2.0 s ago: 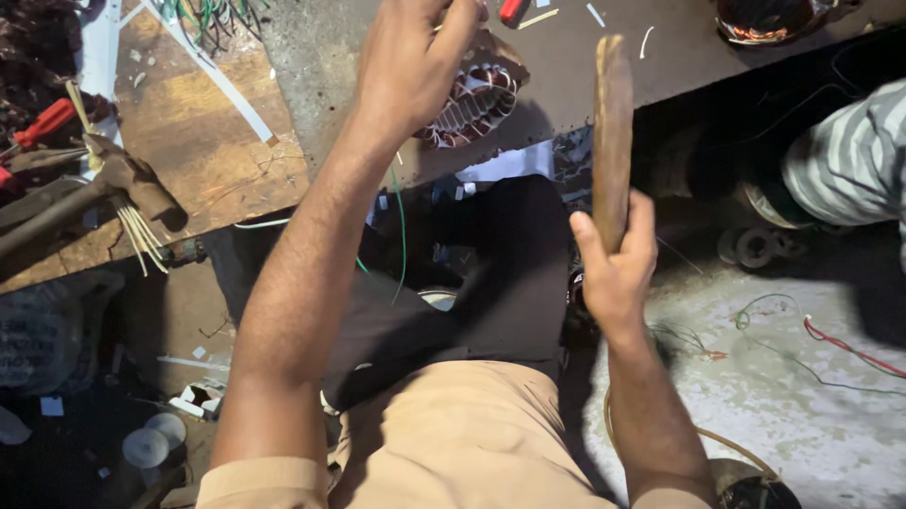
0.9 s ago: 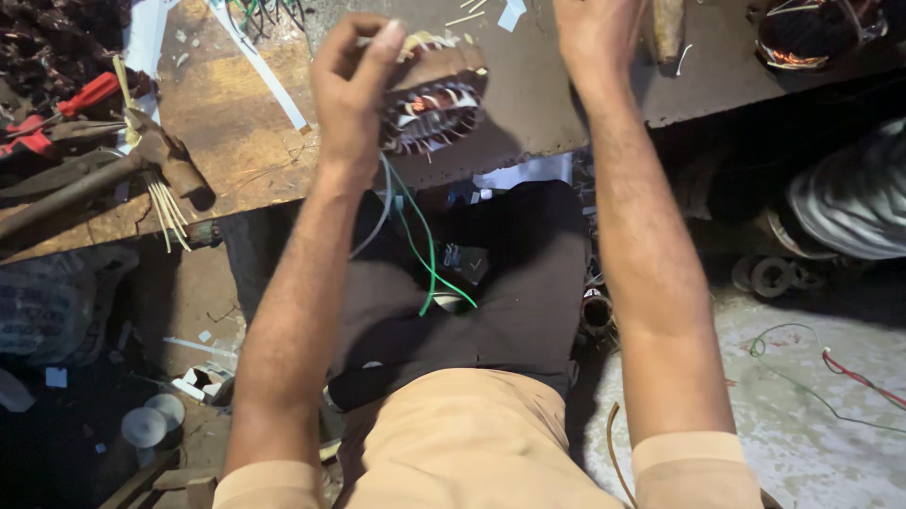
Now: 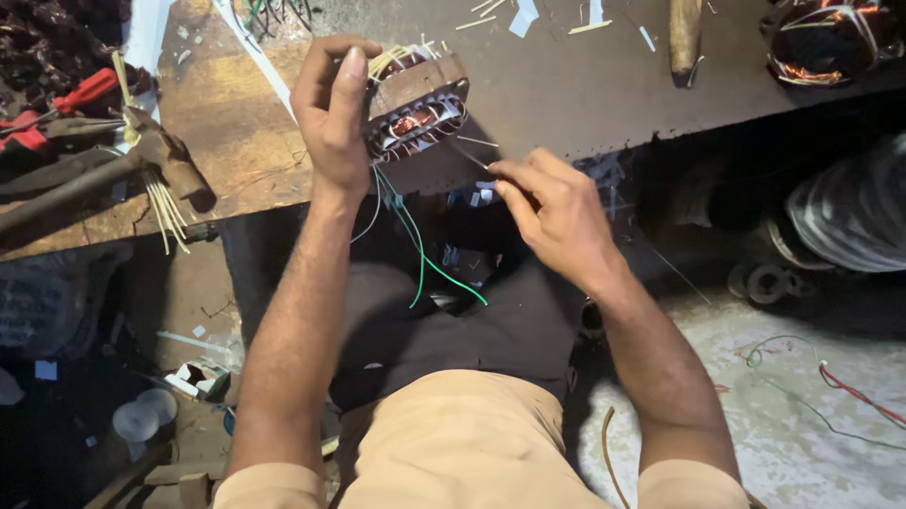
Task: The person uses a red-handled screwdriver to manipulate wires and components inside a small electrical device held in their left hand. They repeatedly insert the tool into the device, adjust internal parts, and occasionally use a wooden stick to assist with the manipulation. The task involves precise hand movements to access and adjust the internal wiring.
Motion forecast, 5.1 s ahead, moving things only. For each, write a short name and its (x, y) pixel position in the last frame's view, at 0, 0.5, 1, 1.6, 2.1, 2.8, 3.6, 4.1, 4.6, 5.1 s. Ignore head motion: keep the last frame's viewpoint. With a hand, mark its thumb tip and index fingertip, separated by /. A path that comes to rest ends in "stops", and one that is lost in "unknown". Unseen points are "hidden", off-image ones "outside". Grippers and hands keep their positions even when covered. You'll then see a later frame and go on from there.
motor stator with copper windings and lead wires: (415, 99) (416, 97) (476, 109) (483, 110) (488, 111) (485, 110) (490, 106) (476, 113) (508, 113) (510, 120)
red-handled screwdriver: (493, 173) (545, 144) (567, 209) (517, 192) (511, 187) (515, 191) (502, 172) (532, 223) (523, 200) (518, 196)
left hand: (353, 63)/(372, 55) (358, 63)/(375, 49) (438, 71)/(446, 59) (540, 123)/(478, 65) (545, 123)/(473, 82) (535, 112)/(483, 83) (545, 109)/(511, 51) (490, 158)/(465, 64) (533, 94)/(491, 87) (531, 115)/(489, 95)
right hand: (505, 179)/(500, 160) (554, 129)/(548, 109) (553, 206)/(560, 183) (514, 202)/(512, 171) (516, 205)/(502, 165) (516, 208)/(510, 192) (511, 191)/(508, 176) (528, 233)/(530, 206) (520, 209)/(516, 183) (520, 214)/(511, 182)

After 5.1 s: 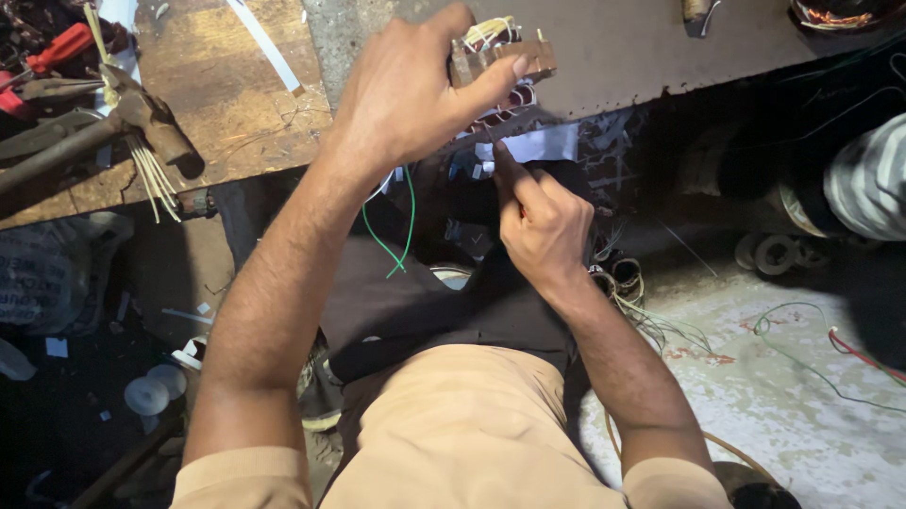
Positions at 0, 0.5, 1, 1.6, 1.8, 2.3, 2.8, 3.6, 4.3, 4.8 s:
motor stator with copper windings and lead wires: (493, 76) (506, 75) (498, 68) (502, 70) (515, 71) (513, 66) (506, 63) (513, 73) (522, 75) (553, 75)
red-handled screwdriver: (504, 161) (503, 153) (516, 162) (507, 142) (510, 153) (534, 158) (514, 136) (518, 162) (515, 144) (518, 145)
left hand: (513, 68)/(470, 49) (536, 70)/(492, 25) (532, 60)/(501, 8) (532, 68)/(510, 19) (557, 70)/(511, 38) (562, 58)/(520, 21) (563, 59)/(523, 12) (575, 90)/(495, 49) (594, 91)/(514, 46) (533, 122)/(467, 59)
right hand: (508, 182)/(497, 146) (505, 175)/(504, 156) (520, 173)/(514, 156) (526, 176)/(518, 149) (508, 174)/(508, 155) (528, 170)/(529, 135) (524, 161)/(527, 148) (514, 172)/(513, 140) (518, 162)/(511, 138) (517, 163)/(515, 143)

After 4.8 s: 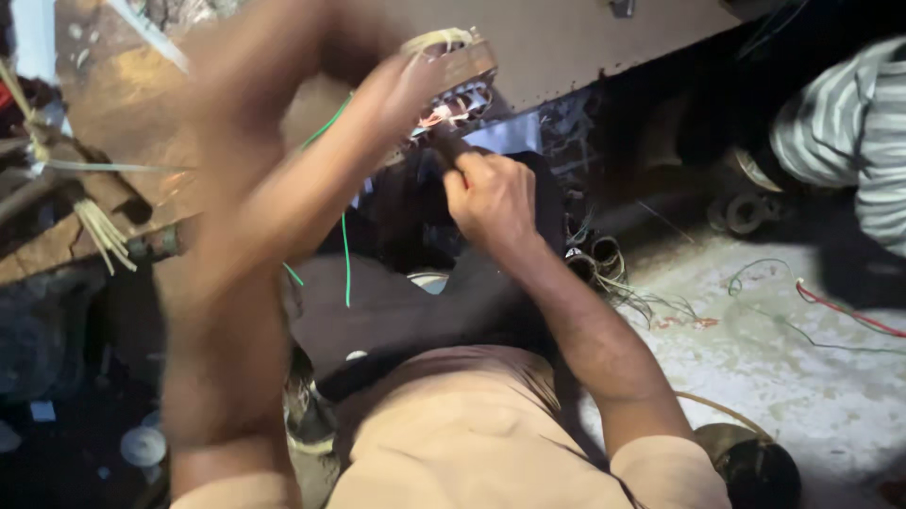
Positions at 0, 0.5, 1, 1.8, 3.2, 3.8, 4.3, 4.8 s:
motor stator with copper windings and lead wires: (442, 82) (428, 91) (431, 89) (433, 83) (427, 94) (434, 72) (425, 79) (427, 81)
left hand: (429, 131)/(357, 80) (376, 306)/(312, 254) (366, 327)/(312, 285) (496, 79)/outside (424, 96)/(388, 92) (488, 84)/(449, 21) (474, 69)/(416, 32) (477, 70)/(419, 42)
right hand: (449, 168)/(442, 148) (447, 168)/(440, 151) (447, 164)/(439, 130) (442, 169)/(435, 140) (441, 164)/(440, 145) (444, 171)/(432, 134) (468, 170)/(454, 136) (468, 182)/(451, 149)

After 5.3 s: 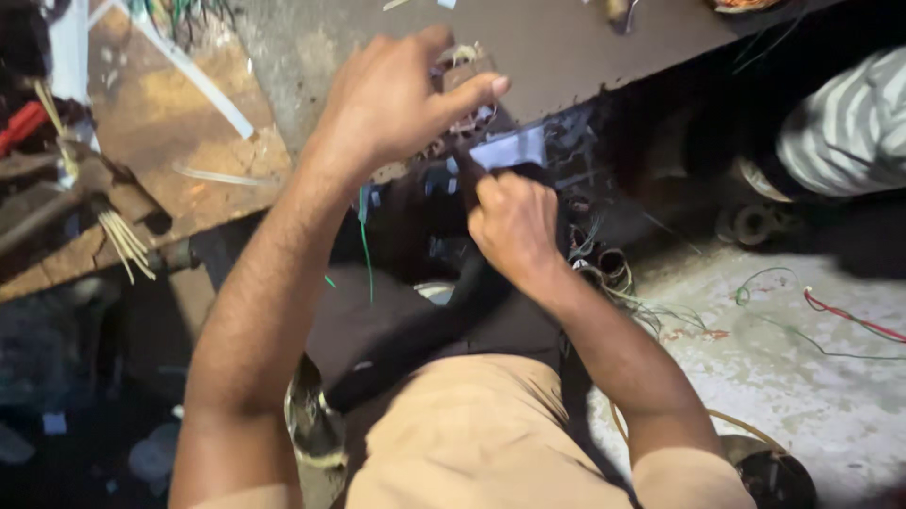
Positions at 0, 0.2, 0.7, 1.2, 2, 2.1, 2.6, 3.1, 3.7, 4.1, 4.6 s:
motor stator with copper windings and lead wires: (453, 99) (449, 104) (449, 102) (450, 96) (451, 87) (452, 92) (457, 97) (454, 99) (464, 90) (457, 80) (465, 89)
red-handled screwdriver: (467, 168) (484, 180) (484, 170) (463, 157) (477, 174) (481, 179) (468, 168) (472, 192) (475, 162) (469, 159) (499, 174)
left hand: (500, 93)/(443, 63) (497, 91)/(437, 59) (496, 92)/(436, 76) (493, 88)/(438, 65) (485, 78)/(435, 55) (475, 82)/(434, 66) (491, 94)/(434, 80) (497, 79)/(448, 63) (500, 88)/(448, 70) (497, 81)/(454, 60) (504, 81)/(467, 66)
right hand: (479, 183)/(462, 152) (492, 200)/(481, 177) (499, 187)/(478, 161) (473, 182)/(462, 160) (475, 186)/(466, 153) (476, 187)/(468, 155) (475, 187)/(471, 171) (481, 204)/(470, 179) (495, 186)/(479, 160) (483, 193)/(466, 157) (498, 185)/(488, 151)

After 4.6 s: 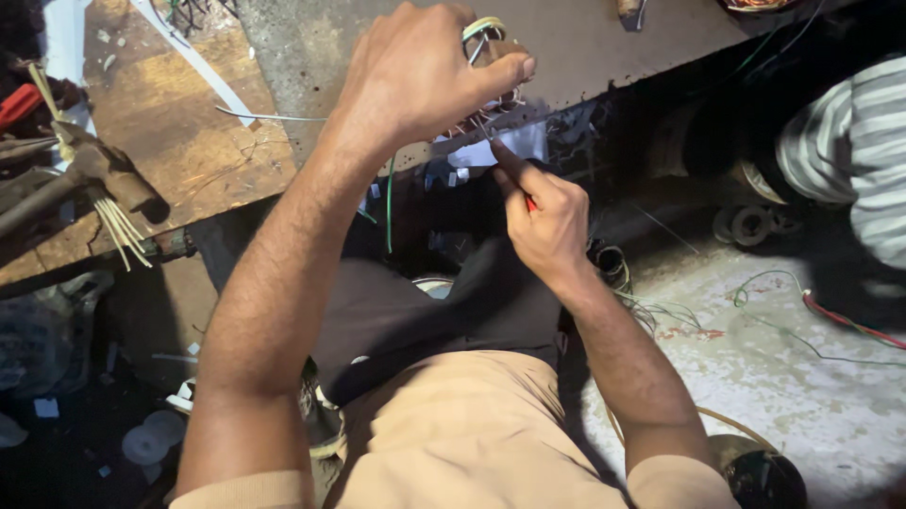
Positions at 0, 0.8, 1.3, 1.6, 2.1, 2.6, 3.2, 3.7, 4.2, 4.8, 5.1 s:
motor stator with copper windings and lead wires: (478, 76) (496, 79) (466, 90) (463, 90) (467, 90) (476, 84) stops
red-handled screwdriver: (507, 165) (489, 155) (477, 184) (477, 175) (471, 170) (472, 168) (489, 173) (468, 167) (494, 164) (494, 165) (503, 172)
left hand: (519, 69)/(480, 53) (549, 68)/(497, 2) (531, 103)/(441, 57) (535, 86)/(446, 77) (534, 82)/(451, 75) (530, 76)/(454, 71) (528, 80)/(453, 79) (531, 77)/(456, 79) stops
right hand: (505, 177)/(497, 141) (490, 178)/(478, 134) (484, 199)/(478, 188) (469, 182)/(466, 147) (470, 176)/(460, 138) (461, 177)/(456, 156) (481, 180)/(478, 145) (480, 177)/(474, 167) (506, 189)/(490, 160) (503, 183)/(487, 141) (510, 187)/(490, 145)

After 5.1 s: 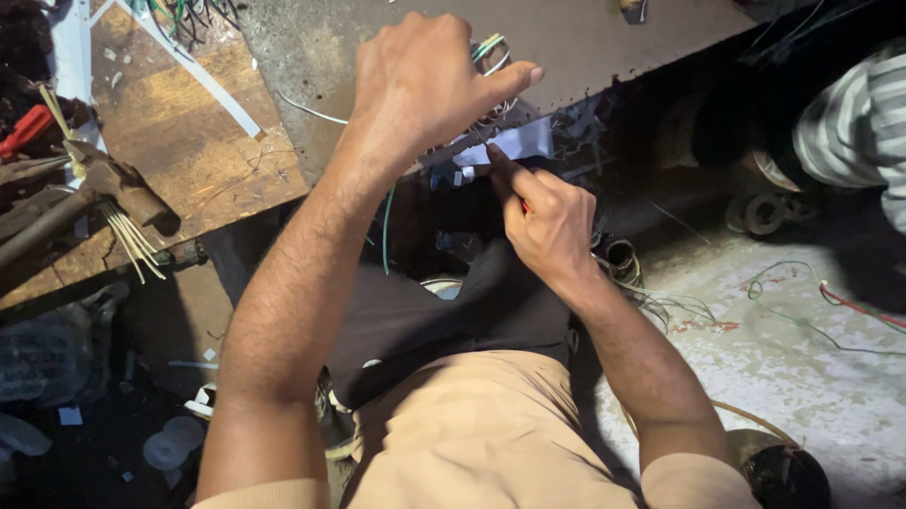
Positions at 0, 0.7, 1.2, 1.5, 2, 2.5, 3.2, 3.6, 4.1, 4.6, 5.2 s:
motor stator with copper windings and lead wires: (470, 89) (471, 86) (461, 88) (452, 84) (452, 87) (431, 91) (430, 88) (431, 93) (432, 82) stops
red-handled screwdriver: (503, 170) (481, 160) (474, 157) (468, 215) (588, 173) (468, 178) (446, 172) (445, 174) (442, 163) (475, 174) (455, 161)
left hand: (530, 74)/(451, 77) (532, 72)/(461, 55) (539, 68)/(468, 24) (428, 31)/(444, 43) (495, 84)/(466, 17) (488, 82)/(419, 42) (478, 80)/(411, 60) (472, 67)/(412, 68) (470, 60)/(413, 54) (478, 63)/(416, 59) (479, 68)/(423, 55)
right hand: (510, 185)/(488, 143) (488, 176)/(469, 133) (491, 176)/(473, 141) (462, 226)/(455, 195) (588, 175)/(594, 140) (466, 188)/(462, 161) (451, 183)/(439, 154) (447, 198)/(444, 173) (450, 187)/(445, 169) (470, 179)/(459, 148) (463, 181)/(453, 152)

